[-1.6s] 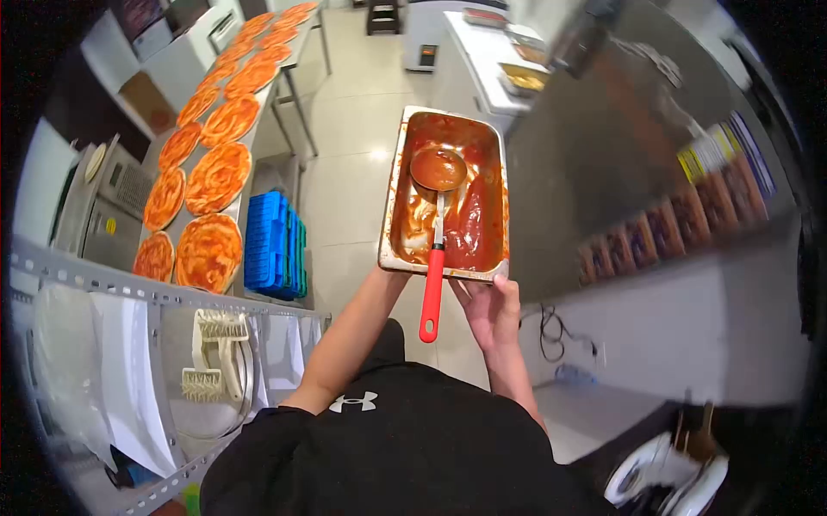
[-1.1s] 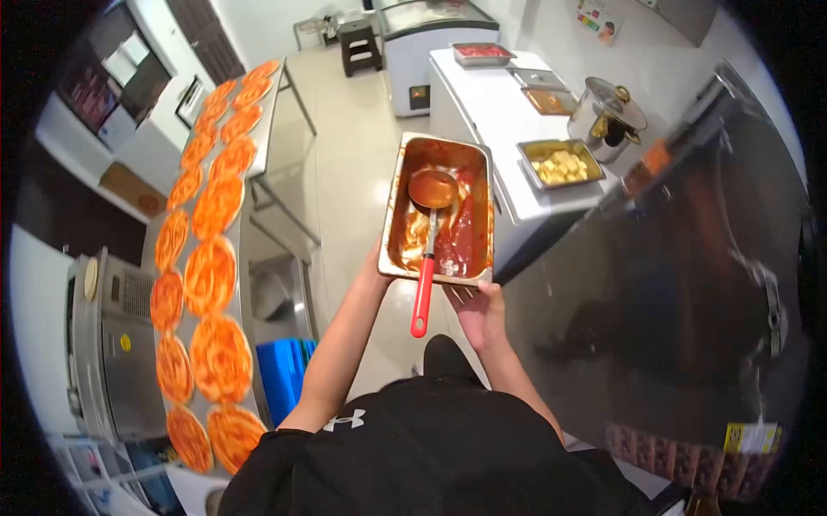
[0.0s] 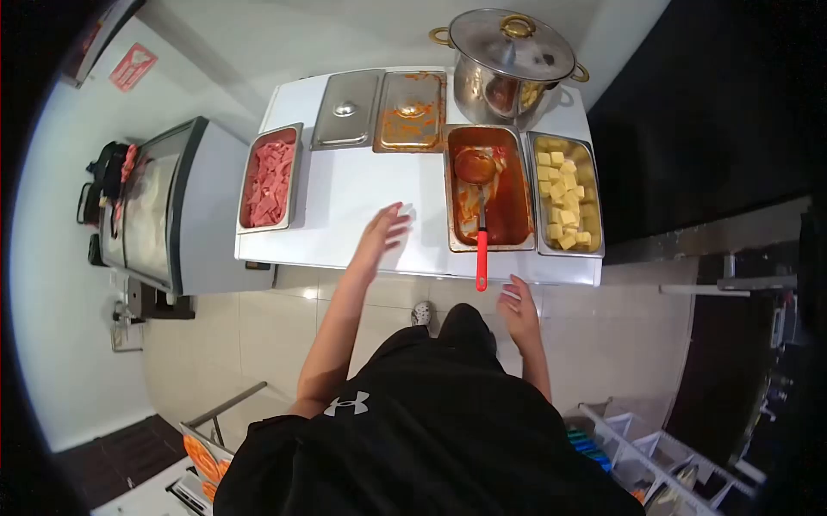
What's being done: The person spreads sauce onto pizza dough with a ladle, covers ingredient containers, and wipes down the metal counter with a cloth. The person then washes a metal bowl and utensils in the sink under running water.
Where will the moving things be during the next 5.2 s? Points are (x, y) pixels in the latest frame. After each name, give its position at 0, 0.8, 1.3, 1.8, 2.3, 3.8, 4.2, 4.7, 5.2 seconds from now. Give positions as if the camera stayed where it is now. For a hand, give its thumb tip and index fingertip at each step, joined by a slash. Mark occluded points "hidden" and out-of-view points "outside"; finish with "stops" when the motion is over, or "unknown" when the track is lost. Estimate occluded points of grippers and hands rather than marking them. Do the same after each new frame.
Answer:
clean steel pan lid: (346, 108) (348, 111) (368, 118) (314, 80) (265, 108) (291, 171) (291, 171) hidden hidden
left hand: (388, 207)/(406, 207) (306, 120)/(303, 109) (298, 93)/(299, 96) (256, 68)/(258, 67) (209, 133)/(210, 122) (434, 85)/(447, 61) (714, 396)/(743, 370) unknown
right hand: (504, 297)/(511, 276) (335, 144)/(341, 127) (301, 134)/(314, 125) (281, 121)/(289, 111) (275, 141)/(278, 132) (490, 142)/(513, 118) unknown

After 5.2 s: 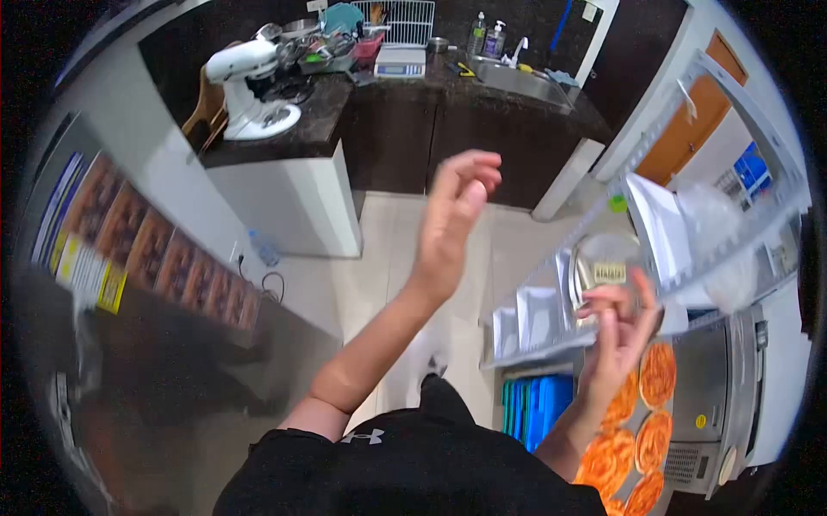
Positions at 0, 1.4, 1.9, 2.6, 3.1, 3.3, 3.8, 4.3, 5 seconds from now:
yellow and dark gray cloth: (464, 70) (458, 41) (498, 34) (521, 51) (527, 56) (524, 58) (525, 65) (527, 59) (518, 58)
left hand: (476, 187)/(495, 164) (454, 40)/(454, 41) (499, 39)/(496, 35) (518, 50)/(516, 54) (523, 55)/(523, 58) (522, 58)/(522, 60) (526, 61)/(525, 64) (515, 51)/(510, 49) (512, 51)/(507, 46)
right hand: (601, 311)/(634, 266) (461, 48)/(465, 46) (507, 40)/(504, 40) (525, 54)/(520, 57) (522, 61)/(518, 64) (524, 61)/(519, 65) (516, 74)/(514, 75) (523, 64)/(522, 65) (514, 64)/(516, 66)

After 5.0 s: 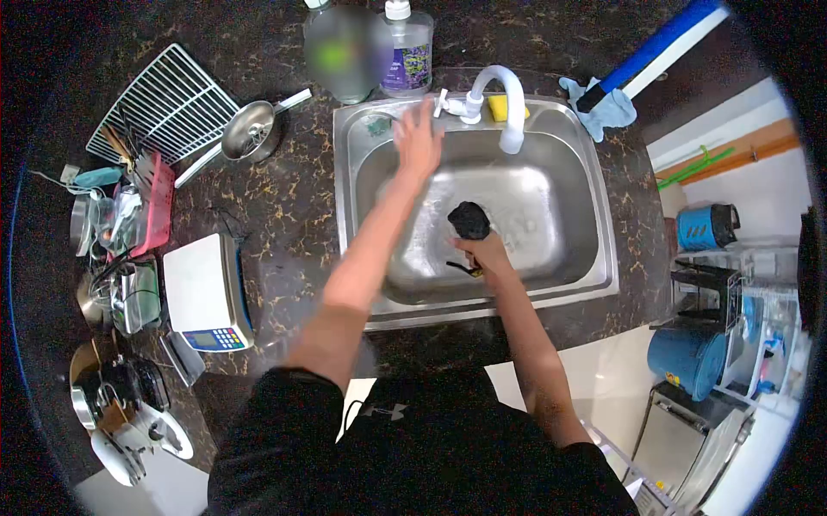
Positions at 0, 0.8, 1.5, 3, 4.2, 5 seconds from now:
yellow and dark gray cloth: (470, 232) (476, 244) (509, 239) (741, 426) (700, 497) (700, 495)
left hand: (451, 133)/(431, 111) (476, 197)/(471, 214) (514, 196)/(518, 212) (752, 421)/(750, 419) (702, 490)/(701, 491) (710, 481)/(709, 482)
right hand: (456, 244)/(463, 237) (475, 251)/(480, 253) (506, 244)/(506, 244) (731, 435)/(730, 434) (700, 496)/(701, 498) (702, 495)/(704, 494)

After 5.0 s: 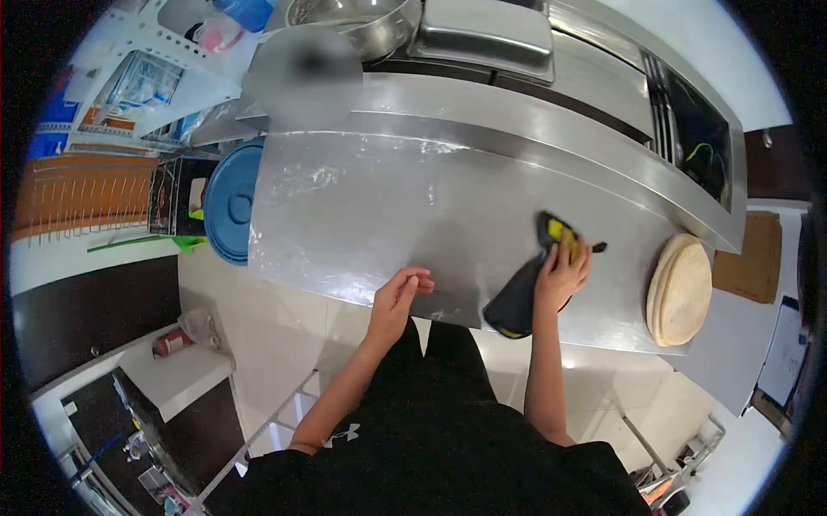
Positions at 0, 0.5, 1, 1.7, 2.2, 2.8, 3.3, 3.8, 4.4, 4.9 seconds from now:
yellow and dark gray cloth: (536, 276) (474, 242) (472, 295) (375, 201) (281, 213) (286, 119) (247, 121) (222, 160) (320, 236) (331, 258)
left hand: (416, 281)/(428, 275) (376, 295)/(389, 289) (408, 329)/(418, 321) (389, 226)/(364, 195) (274, 254)/(262, 222) (204, 146)/(205, 126) (172, 162)/(174, 145) (233, 177)/(232, 158) (292, 236)/(297, 220) (303, 268)/(308, 266)
right hand: (555, 252)/(564, 233) (465, 225)/(468, 196) (436, 303)/(444, 275) (365, 180)/(357, 165) (288, 210)/(279, 189) (270, 94)/(275, 80) (234, 103)/(232, 84) (212, 146)/(215, 136) (381, 171)/(386, 167) (348, 240)/(345, 235)

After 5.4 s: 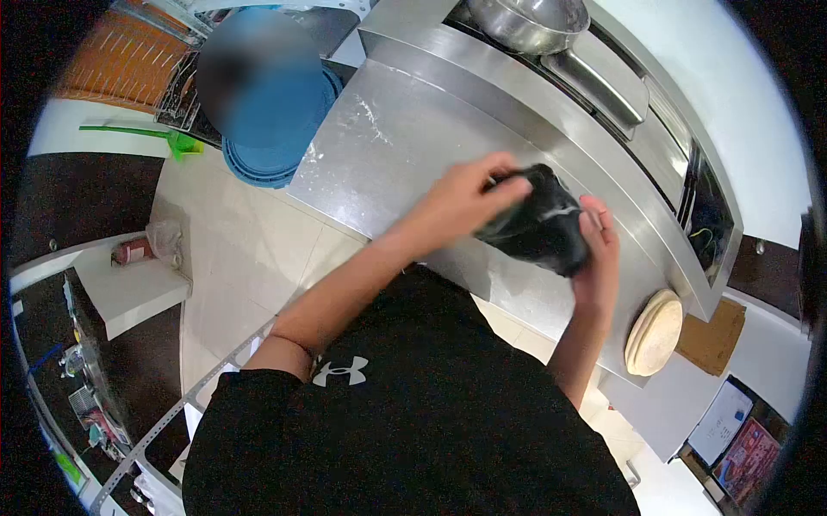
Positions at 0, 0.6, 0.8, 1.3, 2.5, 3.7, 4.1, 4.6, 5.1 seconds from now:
yellow and dark gray cloth: (536, 219) (513, 200) (510, 180) (408, 155) (428, 282) (356, 100) (388, 69) (346, 44) (318, 47)
left hand: (522, 197)/(521, 184) (481, 159)/(490, 140) (437, 144)/(443, 131) (453, 264)/(459, 254) (456, 297)/(458, 276) (373, 79)/(353, 54) (378, 60)/(350, 46) (341, 30)/(350, 32) (312, 45)/(325, 35)
right hand: (582, 218)/(579, 196) (517, 187)/(527, 162) (515, 169)/(528, 147) (408, 146)/(405, 121) (450, 262)/(438, 245) (350, 151)/(373, 124) (399, 84)/(426, 84) (348, 55)/(352, 39) (322, 44)/(323, 42)

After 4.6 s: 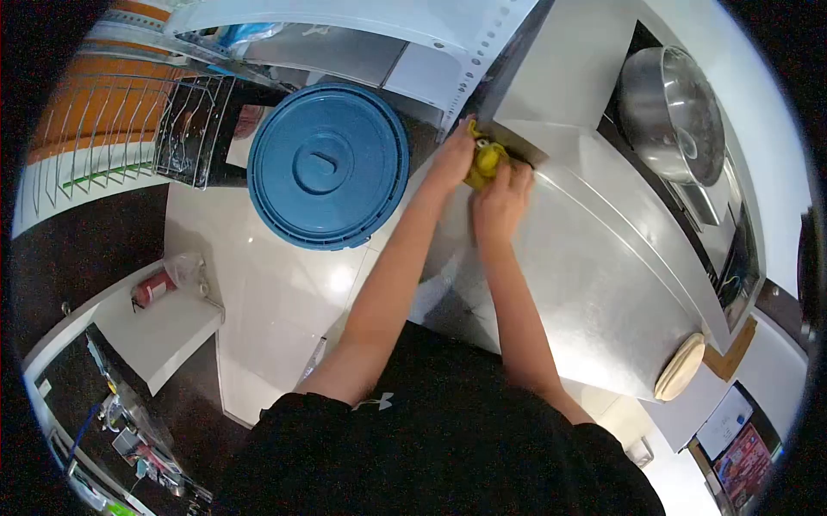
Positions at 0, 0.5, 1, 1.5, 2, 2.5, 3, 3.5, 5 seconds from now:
yellow and dark gray cloth: (486, 159) (473, 192) (627, 243) (642, 214) (653, 232) (523, 191) (518, 207) (705, 250) (501, 315)
left hand: (477, 129)/(478, 123) (463, 186)/(475, 161) (635, 167)/(663, 145) (629, 95)/(652, 92) (622, 91)/(640, 86) (633, 93)/(650, 92) (644, 102)/(657, 99) (659, 99)/(668, 94) (749, 302)/(742, 237)
right hand: (495, 184)/(503, 159) (489, 202)/(481, 184) (639, 246)/(634, 233) (634, 204)/(644, 221) (655, 238)/(655, 245) (542, 202)/(552, 191) (518, 215)/(532, 204) (700, 236)/(704, 239) (490, 337)/(485, 326)

